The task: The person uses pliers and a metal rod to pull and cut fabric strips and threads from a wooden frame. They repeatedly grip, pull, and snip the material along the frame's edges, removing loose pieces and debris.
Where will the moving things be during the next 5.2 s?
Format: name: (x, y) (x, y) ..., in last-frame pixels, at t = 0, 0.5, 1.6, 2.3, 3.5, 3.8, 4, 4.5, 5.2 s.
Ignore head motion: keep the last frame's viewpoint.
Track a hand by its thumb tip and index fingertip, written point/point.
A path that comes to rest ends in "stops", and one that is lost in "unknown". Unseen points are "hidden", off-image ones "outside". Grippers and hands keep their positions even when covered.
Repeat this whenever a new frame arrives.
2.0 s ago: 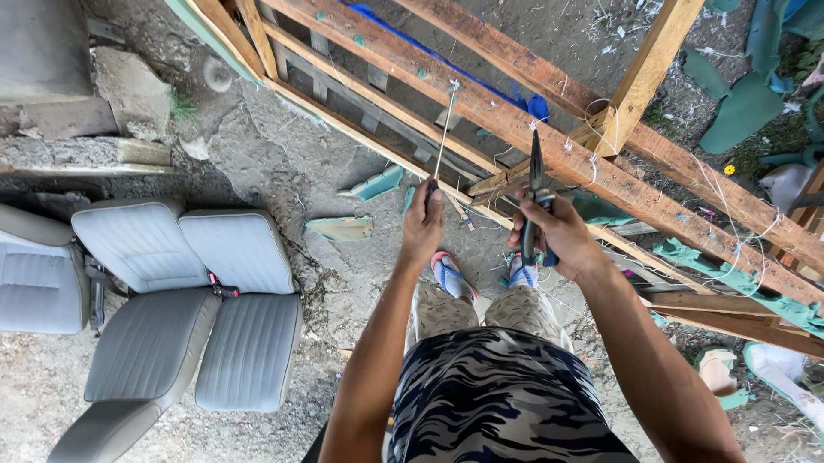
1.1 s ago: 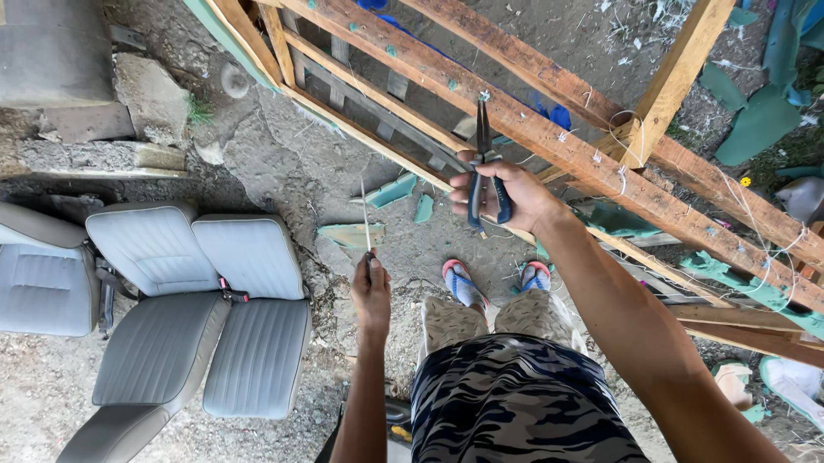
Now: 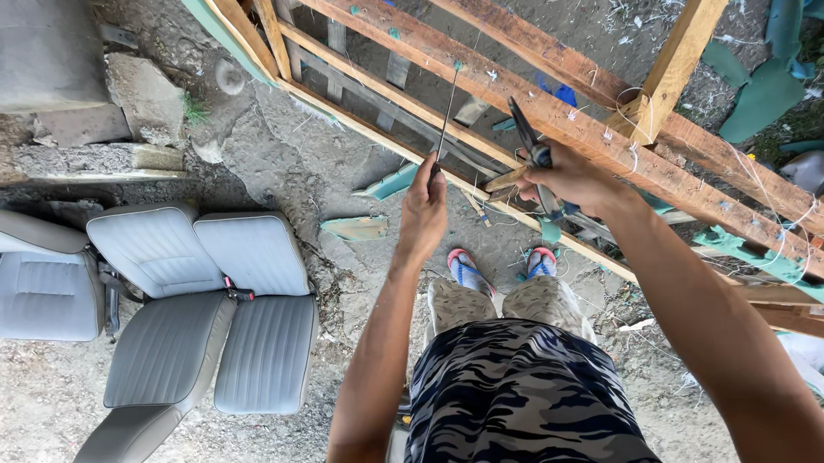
blue-handled long-nose pliers: (537, 153) (545, 160) (480, 138) (526, 140) (485, 154) (468, 142) (462, 124) (468, 149) (453, 150)
thin metal rod with black handle: (443, 134) (443, 122) (431, 157) (453, 141) (384, 141) (349, 222) (371, 220) (408, 190) (415, 193)
left hand: (442, 173)/(433, 153) (443, 151)/(446, 140) (431, 208)/(427, 188) (458, 194)/(445, 170) (388, 188)/(400, 181) (358, 256)/(372, 251) (378, 254)/(390, 248) (407, 226)/(413, 223) (414, 229)/(420, 228)
right hand: (524, 175)/(521, 156) (534, 175)/(530, 158) (483, 148)/(456, 147) (516, 152)/(507, 134) (488, 164)/(456, 151) (476, 144)/(443, 140) (469, 121)/(441, 126) (476, 148)/(445, 144) (440, 153)/(432, 159)

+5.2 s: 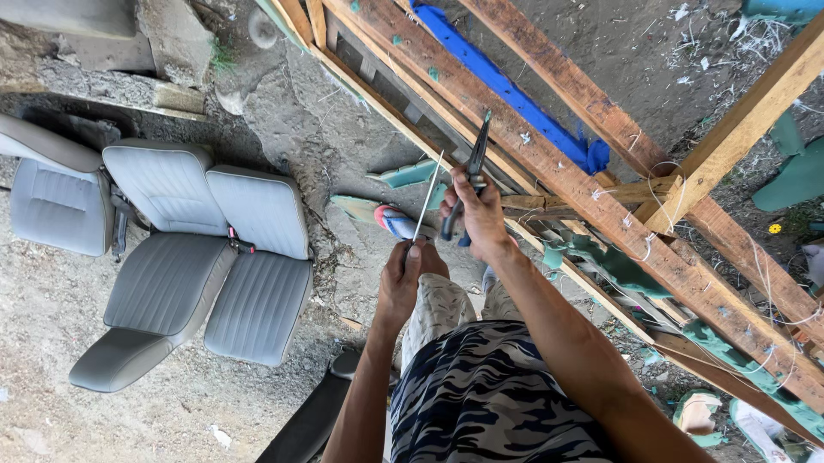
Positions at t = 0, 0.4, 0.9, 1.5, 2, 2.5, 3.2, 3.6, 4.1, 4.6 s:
blue-handled long-nose pliers: (471, 176) (484, 167) (531, 153) (565, 184) (537, 207) (527, 201) (531, 206) (538, 204) (535, 208) (497, 237)
thin metal rod with black handle: (424, 210) (435, 200) (445, 161) (451, 154) (450, 151) (434, 138) (451, 82) (443, 158) (455, 155) (459, 151)
left hand: (415, 247)/(421, 244) (430, 243)/(434, 238) (439, 215)/(431, 190) (445, 212)/(441, 187) (437, 205)/(436, 182) (427, 184)/(428, 165) (447, 119)/(446, 96) (439, 186)/(447, 168) (447, 177)/(466, 167) (454, 165)/(476, 160)
right hand: (457, 178)/(449, 180) (474, 169)/(462, 169) (513, 165)/(512, 145) (547, 193)/(546, 176) (523, 216)/(521, 198) (515, 211)/(509, 193) (519, 219)/(516, 200) (525, 215)/(523, 198) (519, 221)/(527, 191) (502, 271)/(513, 245)

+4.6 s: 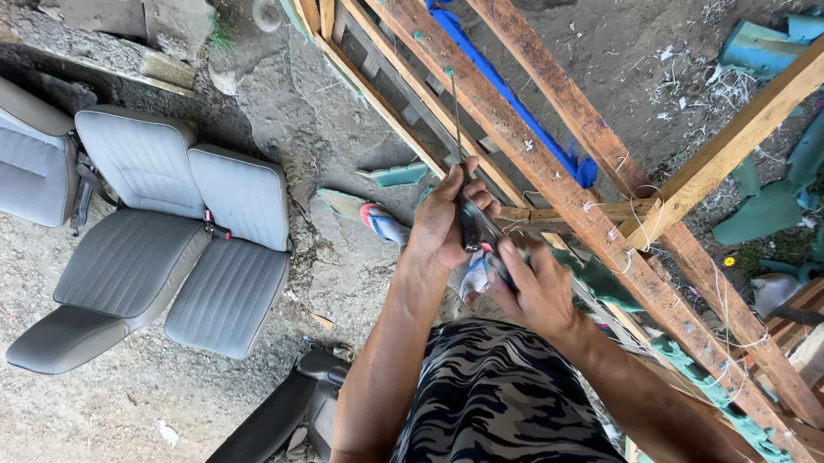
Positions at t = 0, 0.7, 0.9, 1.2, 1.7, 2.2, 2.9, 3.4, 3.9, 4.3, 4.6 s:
blue-handled long-nose pliers: (489, 238) (523, 237) (527, 237) (478, 181) (468, 129) (518, 93) (526, 148) (464, 155) (437, 125) (453, 136) (452, 130)
thin metal rod with black handle: (460, 152) (441, 128) (437, 95) (392, 119) (335, 191) (421, 117) (417, 113) (340, 53) (318, 157) (339, 148) (381, 107)
left hand: (453, 165)/(475, 162) (437, 153)/(448, 159) (420, 123)/(430, 133) (380, 164)/(394, 173) (338, 220)/(347, 219) (418, 171)/(412, 140) (416, 142)/(421, 124) (346, 94)/(363, 125) (315, 180)/(328, 205) (340, 177)/(336, 154) (362, 153)/(366, 123)
right hand: (490, 273)/(506, 245) (509, 260)/(536, 208) (534, 255)/(502, 223) (474, 211)/(456, 165) (447, 137)/(450, 147) (508, 115)/(508, 99) (518, 167)/(517, 138) (462, 170)/(445, 144) (445, 140)/(419, 112) (438, 138)/(453, 129) (435, 125)/(450, 112)

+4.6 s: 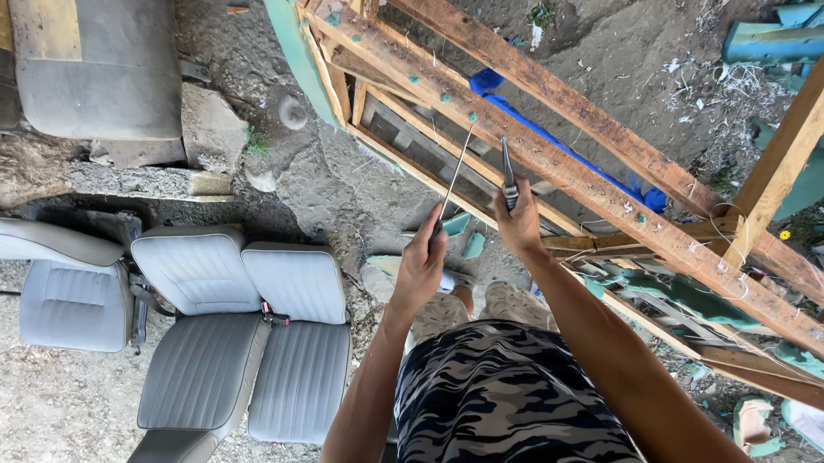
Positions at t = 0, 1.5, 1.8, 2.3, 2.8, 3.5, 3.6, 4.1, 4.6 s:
blue-handled long-nose pliers: (510, 188) (589, 171) (590, 171) (523, 199) (487, 151) (541, 130) (545, 129) (540, 135) (512, 171)
thin metal rod with black handle: (451, 188) (472, 194) (470, 191) (427, 99) (393, 174) (447, 157) (446, 157) (438, 157) (420, 109)
left hand: (443, 233)/(437, 204) (473, 218)/(469, 198) (471, 224)/(469, 203) (422, 156)/(437, 145) (405, 216)/(385, 186) (452, 209)/(440, 179) (452, 209)/(441, 179) (430, 204)/(426, 176) (417, 158)/(436, 180)
right hand: (493, 187)/(504, 173) (571, 183)/(590, 163) (574, 184)/(591, 171) (517, 213)/(494, 195) (469, 155)/(468, 159) (527, 148)/(531, 134) (530, 144)/(532, 135) (527, 150)/(529, 143) (503, 184)/(494, 167)

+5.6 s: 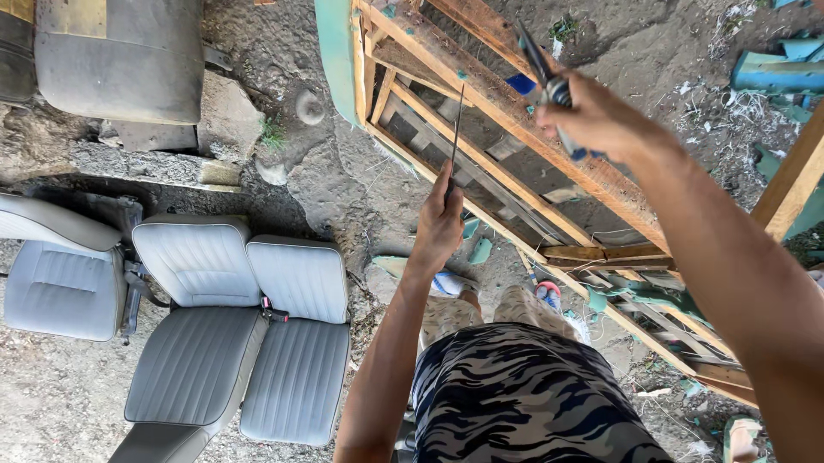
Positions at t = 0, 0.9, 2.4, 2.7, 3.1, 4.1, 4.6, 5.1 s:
blue-handled long-nose pliers: (555, 90) (568, 126) (570, 150) (563, 153) (562, 153) (568, 141) (467, 131) (485, 129)
thin metal rod with black handle: (455, 144) (461, 155) (467, 171) (468, 175) (471, 170) (432, 141) (368, 254) (391, 210)
left hand: (459, 189)/(450, 161) (461, 171)/(453, 150) (472, 198)/(461, 177) (476, 195)/(464, 177) (479, 198)/(466, 178) (439, 182)/(435, 166) (382, 278)/(378, 266) (402, 228)/(398, 215)
right hand: (537, 116)/(540, 97) (554, 143)/(563, 134) (557, 168)/(578, 141) (553, 171)/(575, 143) (553, 171)/(574, 142) (554, 153)/(573, 127) (468, 127)/(447, 127) (490, 130)/(467, 125)

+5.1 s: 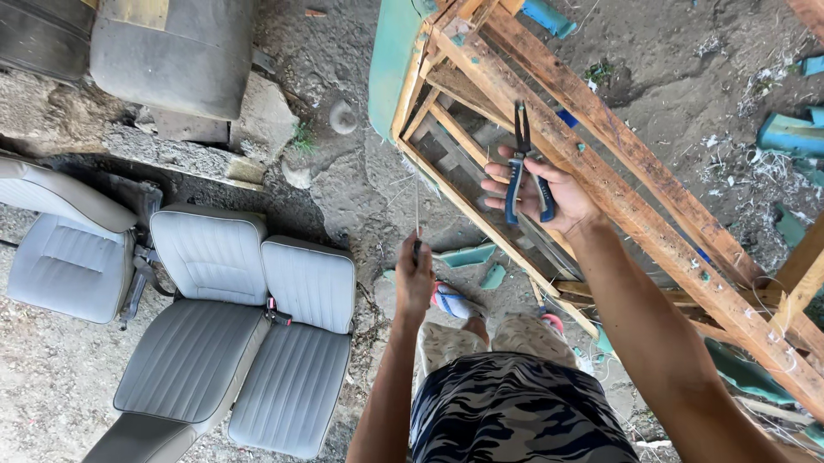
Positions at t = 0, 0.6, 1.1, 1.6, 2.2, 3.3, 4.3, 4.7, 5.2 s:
blue-handled long-nose pliers: (524, 159) (536, 218) (574, 208) (580, 187) (548, 199) (460, 116) (544, 148) (494, 143) (474, 218)
thin metal rod with black handle: (417, 226) (450, 124) (443, 117) (426, 127) (443, 138) (350, 197) (461, 138) (420, 126) (445, 16)
left hand: (426, 246)/(422, 232) (449, 170)/(442, 142) (444, 162)/(435, 135) (425, 168)/(415, 146) (441, 159)/(437, 146) (344, 223)/(346, 246) (447, 180)/(451, 157) (421, 151)/(417, 129) (447, 60)/(438, 31)
right hand: (530, 161)/(506, 154) (521, 225)/(522, 206) (562, 218)/(557, 200) (565, 199)/(557, 183) (533, 208)/(529, 189) (461, 111)/(440, 106) (521, 159)/(536, 148) (486, 146)/(475, 136) (461, 224)/(461, 213)

